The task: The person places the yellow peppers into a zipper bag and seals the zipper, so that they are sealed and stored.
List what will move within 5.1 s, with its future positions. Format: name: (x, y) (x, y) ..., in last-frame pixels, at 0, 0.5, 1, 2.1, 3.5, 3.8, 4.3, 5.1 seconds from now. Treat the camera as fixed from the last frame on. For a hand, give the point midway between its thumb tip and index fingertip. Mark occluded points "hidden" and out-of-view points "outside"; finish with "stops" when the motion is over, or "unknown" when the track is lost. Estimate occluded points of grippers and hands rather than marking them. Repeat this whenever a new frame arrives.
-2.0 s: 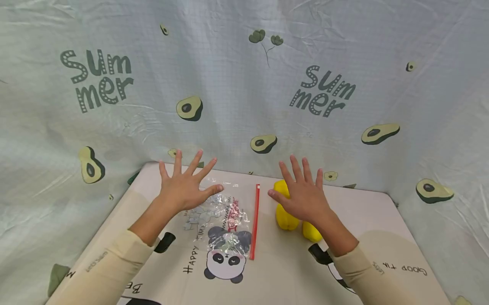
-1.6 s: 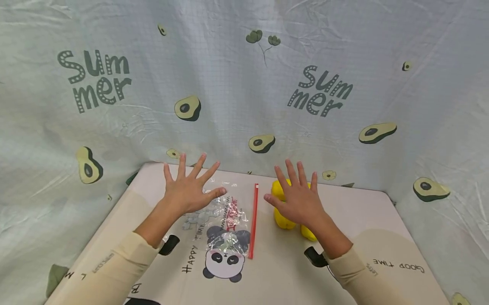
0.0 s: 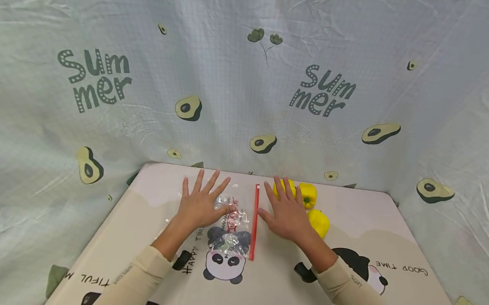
clear zipper bag with red seal: (219, 222) (219, 222) (219, 222) (219, 222) (208, 208) (210, 207) (210, 205) (217, 203)
right hand: (258, 197) (257, 202) (254, 209) (245, 221) (248, 231) stops

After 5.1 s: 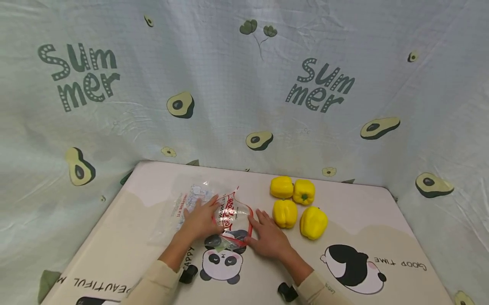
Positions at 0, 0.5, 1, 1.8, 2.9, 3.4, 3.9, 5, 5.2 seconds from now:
yellow bell pepper: (285, 213) (285, 213) (285, 213) (283, 210) (273, 213) (264, 213) (254, 213) (236, 214) (233, 214)

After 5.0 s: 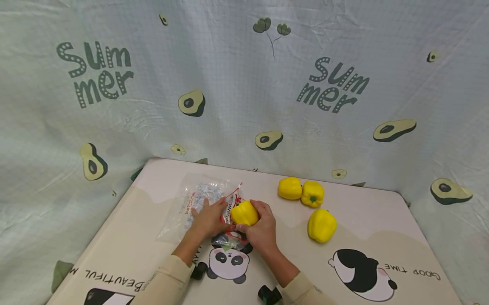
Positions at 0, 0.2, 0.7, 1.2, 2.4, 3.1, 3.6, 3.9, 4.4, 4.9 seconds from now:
yellow bell pepper: (244, 213) (241, 213) (238, 212) (238, 207) (236, 198) (235, 194) (233, 191) (231, 190) (227, 188) (223, 186)
left hand: (228, 214) (228, 214) (227, 215) (228, 212) (227, 210) (230, 210) (232, 208) (232, 209) (234, 205) (233, 203)
right hand: (241, 211) (238, 210) (234, 210) (235, 206) (239, 201) (239, 197) (239, 195) (238, 194) (235, 193) (233, 192)

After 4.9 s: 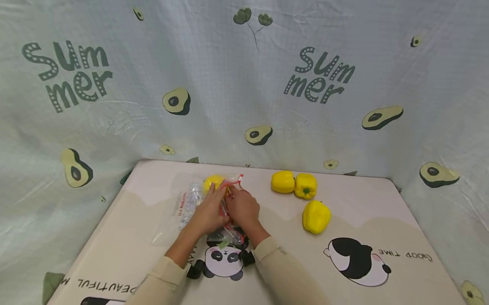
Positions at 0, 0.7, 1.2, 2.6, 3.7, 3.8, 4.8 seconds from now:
yellow bell pepper: (316, 217) (316, 217) (316, 217) (313, 215) (293, 212) (291, 212) (270, 207)
right hand: (225, 190) (240, 191) (271, 191) (313, 214) (293, 211) (291, 210) (270, 205)

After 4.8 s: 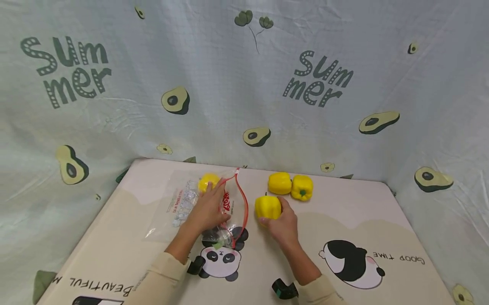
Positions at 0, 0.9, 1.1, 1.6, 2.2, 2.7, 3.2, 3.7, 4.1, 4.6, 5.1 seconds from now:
yellow bell pepper: (267, 208) (248, 207) (243, 205) (237, 202) (234, 197) (233, 197) (231, 195) (231, 193) (232, 192) (231, 190) (229, 186)
right hand: (267, 206) (247, 207) (242, 205) (237, 201) (232, 198) (230, 196) (230, 195) (233, 195) (231, 198) (233, 194) (235, 191)

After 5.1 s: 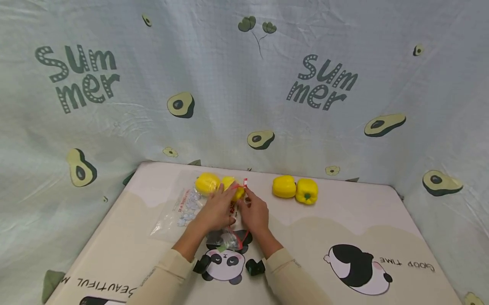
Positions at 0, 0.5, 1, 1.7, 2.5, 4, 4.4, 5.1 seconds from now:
yellow bell pepper: (233, 188) (228, 186) (225, 185) (214, 183) stops
right hand: (239, 194) (237, 194) (235, 201) (232, 200) (268, 188) (309, 188) (312, 189) (313, 196)

